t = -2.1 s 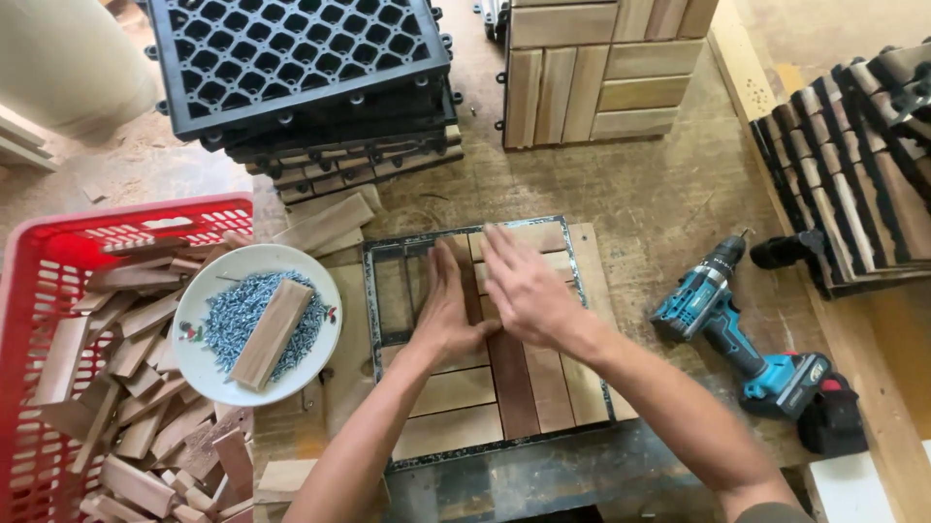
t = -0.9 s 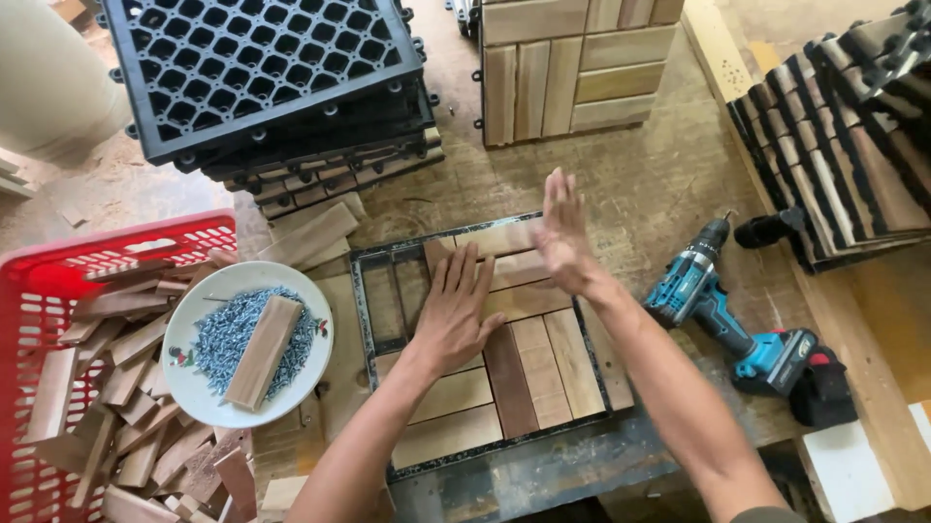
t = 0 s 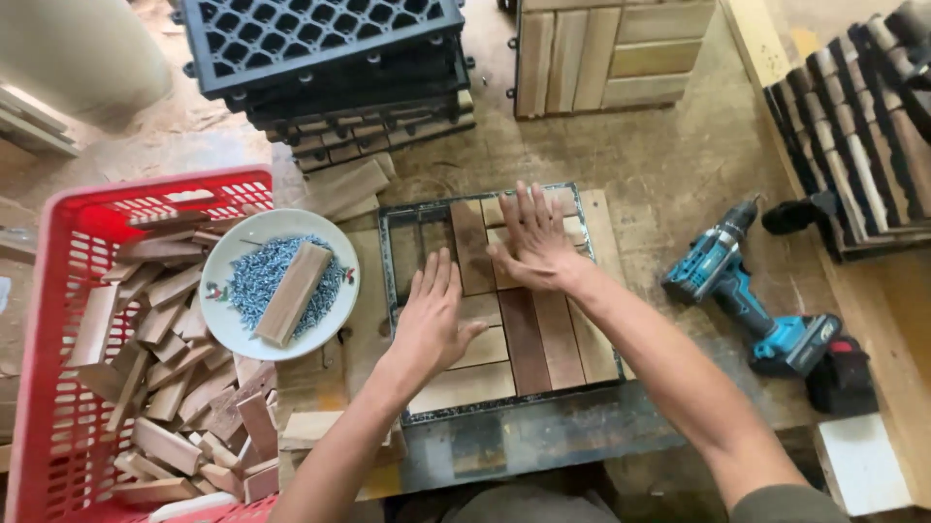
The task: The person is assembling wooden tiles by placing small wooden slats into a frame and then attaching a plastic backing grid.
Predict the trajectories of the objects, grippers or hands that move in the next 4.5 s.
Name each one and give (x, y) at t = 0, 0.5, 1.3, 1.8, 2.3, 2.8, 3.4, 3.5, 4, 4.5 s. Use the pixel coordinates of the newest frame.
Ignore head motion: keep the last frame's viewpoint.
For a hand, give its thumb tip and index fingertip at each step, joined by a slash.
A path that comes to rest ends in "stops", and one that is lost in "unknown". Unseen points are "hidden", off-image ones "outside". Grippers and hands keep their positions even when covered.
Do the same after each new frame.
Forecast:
light wooden slat with darker grain: (316, 427) (360, 441) (388, 376) (414, 391) (423, 390) (420, 338) (393, 253) (390, 254) (397, 263) (397, 263)
left hand: (486, 329)/(454, 268) (385, 470)/(379, 345) (383, 362)/(413, 379) (410, 351)/(394, 325) (389, 327)/(395, 332) (399, 329)/(387, 298) (400, 340)/(372, 311) (405, 340)/(376, 308) (429, 336)/(400, 291) (430, 339)/(394, 288)
right hand: (489, 247)/(501, 195) (464, 285)/(482, 220) (427, 318)/(411, 350) (427, 340)/(431, 375) (435, 339)/(412, 353) (433, 346)/(420, 302) (379, 268)/(397, 229) (381, 271)/(401, 230) (352, 211)/(365, 171) (371, 239)/(385, 201)

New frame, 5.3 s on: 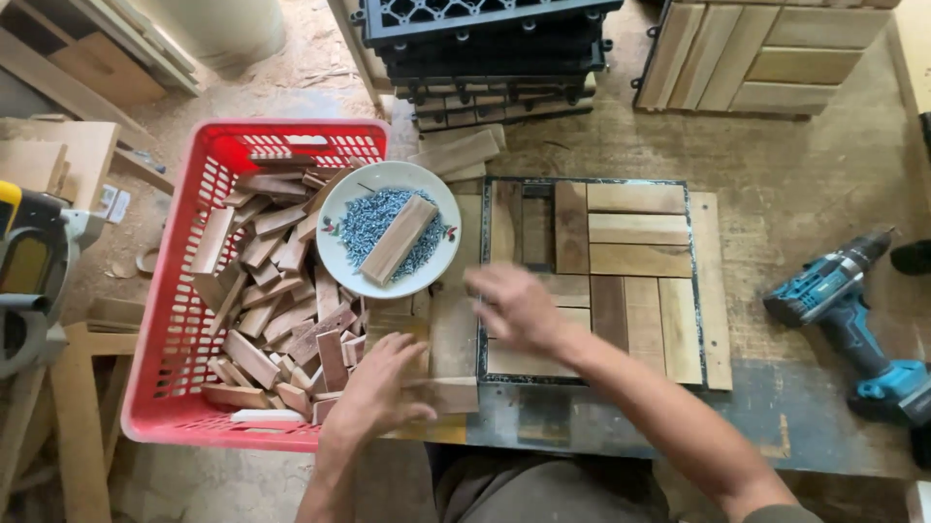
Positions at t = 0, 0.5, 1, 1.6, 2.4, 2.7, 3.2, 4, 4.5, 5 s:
light wooden slat: (433, 395) (496, 311) (552, 284) (544, 204) (538, 215) (543, 222) stops
left hand: (434, 420)/(425, 341) (436, 333)/(392, 271) (526, 284)/(505, 228) (507, 212)/(515, 180) (514, 213)/(514, 178) (512, 208)/(510, 173) (496, 209)/(483, 169) (587, 293)/(565, 235) (604, 296)/(582, 237) (547, 318)/(484, 287)
right hand: (473, 306)/(461, 281) (520, 319)/(482, 315) (579, 298)/(538, 288) (527, 233)/(527, 202) (521, 223)/(536, 182) (543, 173)/(543, 145) (523, 149)/(533, 127) (618, 272)/(635, 225) (596, 304)/(614, 252) (654, 310)/(696, 287)

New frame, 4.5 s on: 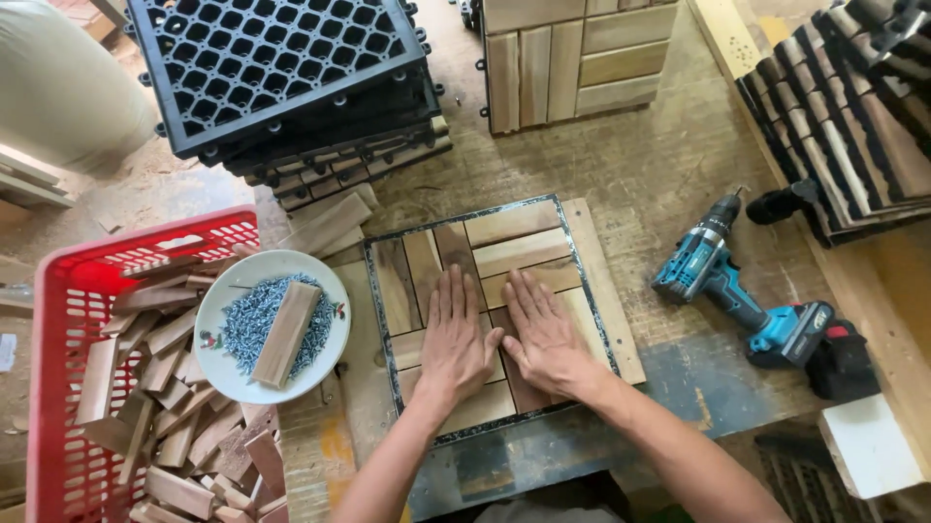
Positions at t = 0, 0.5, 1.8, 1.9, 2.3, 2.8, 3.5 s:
left hand: (504, 333)/(470, 280) (456, 371)/(387, 357) (451, 364)/(417, 394) (455, 362)/(419, 392) (426, 356)/(397, 355) (439, 353)/(397, 351) (462, 445)/(391, 364)
right hand: (501, 341)/(503, 287) (551, 336)/(585, 300) (552, 330)/(567, 294) (555, 330)/(570, 296) (553, 348)/(577, 313) (550, 347)/(569, 317) (565, 412)/(594, 305)

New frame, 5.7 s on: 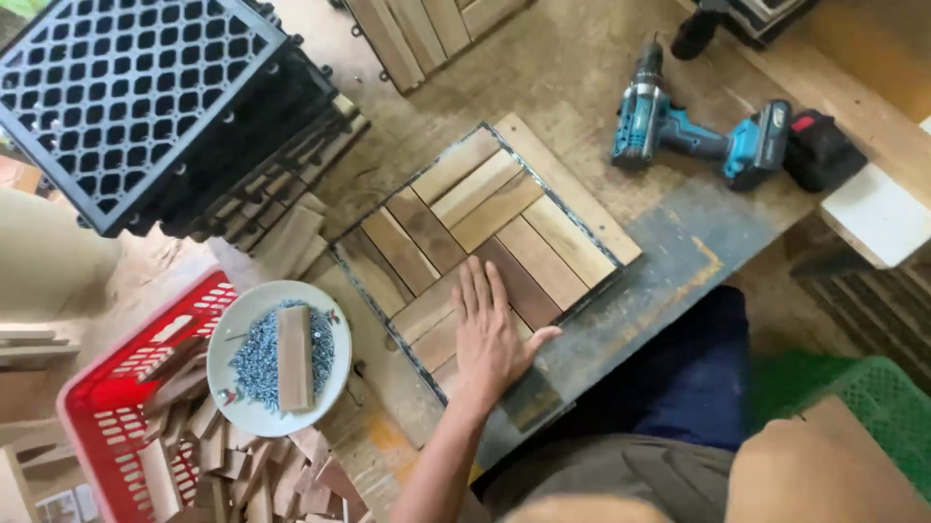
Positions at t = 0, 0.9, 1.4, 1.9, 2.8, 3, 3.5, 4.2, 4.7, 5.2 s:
left hand: (562, 335)/(486, 266) (490, 277)/(441, 244) (487, 273)/(437, 244) (497, 314)/(451, 284) (476, 349)/(399, 348) (491, 341)/(407, 336) (509, 331)/(416, 321) (528, 333)/(419, 313) (486, 300)/(394, 271) (528, 271)/(487, 227)

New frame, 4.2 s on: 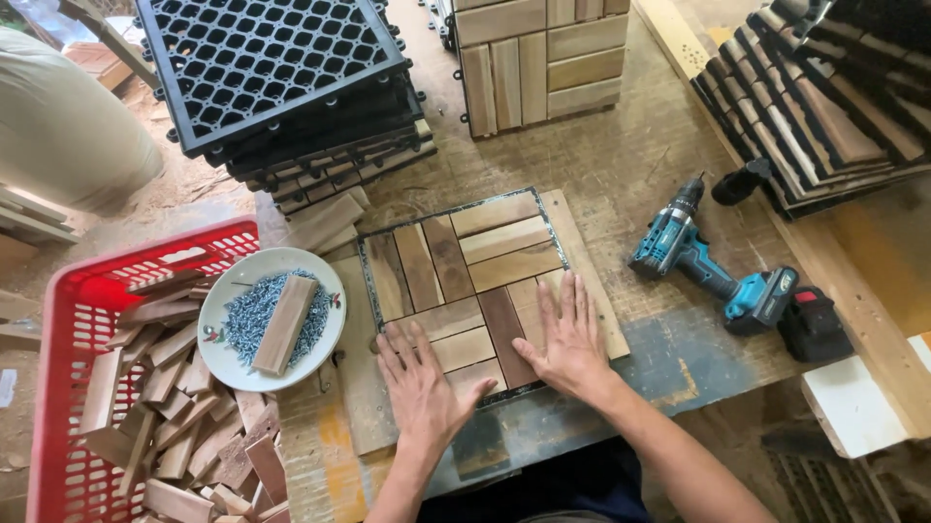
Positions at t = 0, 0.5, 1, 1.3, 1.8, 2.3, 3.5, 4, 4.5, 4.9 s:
black plastic backing grid: (271, 51) (271, 51) (271, 51) (271, 51) (277, 38) (311, 49) (481, 307) stops
left hand: (498, 378)/(409, 320) (472, 333)/(403, 276) (519, 322)/(498, 270) (508, 320)/(486, 269) (493, 328)/(450, 265) (170, 342)/(240, 254) (412, 326)/(389, 330) (388, 320)/(389, 328) stops
right hand: (516, 339)/(541, 279) (511, 289)/(539, 242) (501, 278)/(510, 245) (444, 180)/(449, 152) (380, 58)/(383, 68) (477, 156)/(482, 138) (550, 286)/(555, 254) (553, 281)/(556, 250) (557, 250)/(569, 234) (557, 238)/(559, 232)

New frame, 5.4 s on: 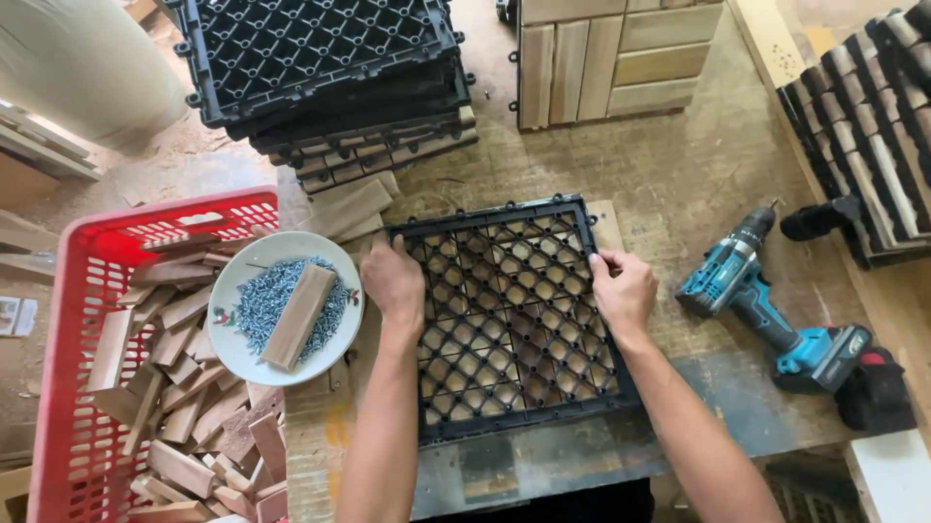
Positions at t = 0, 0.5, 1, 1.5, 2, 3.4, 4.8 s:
right hand: (596, 255)/(598, 248) (596, 247)/(599, 240) (585, 223)/(592, 226) (579, 200)/(583, 199) (578, 199)/(582, 198) (578, 203)/(581, 202) (410, 224)/(421, 220)

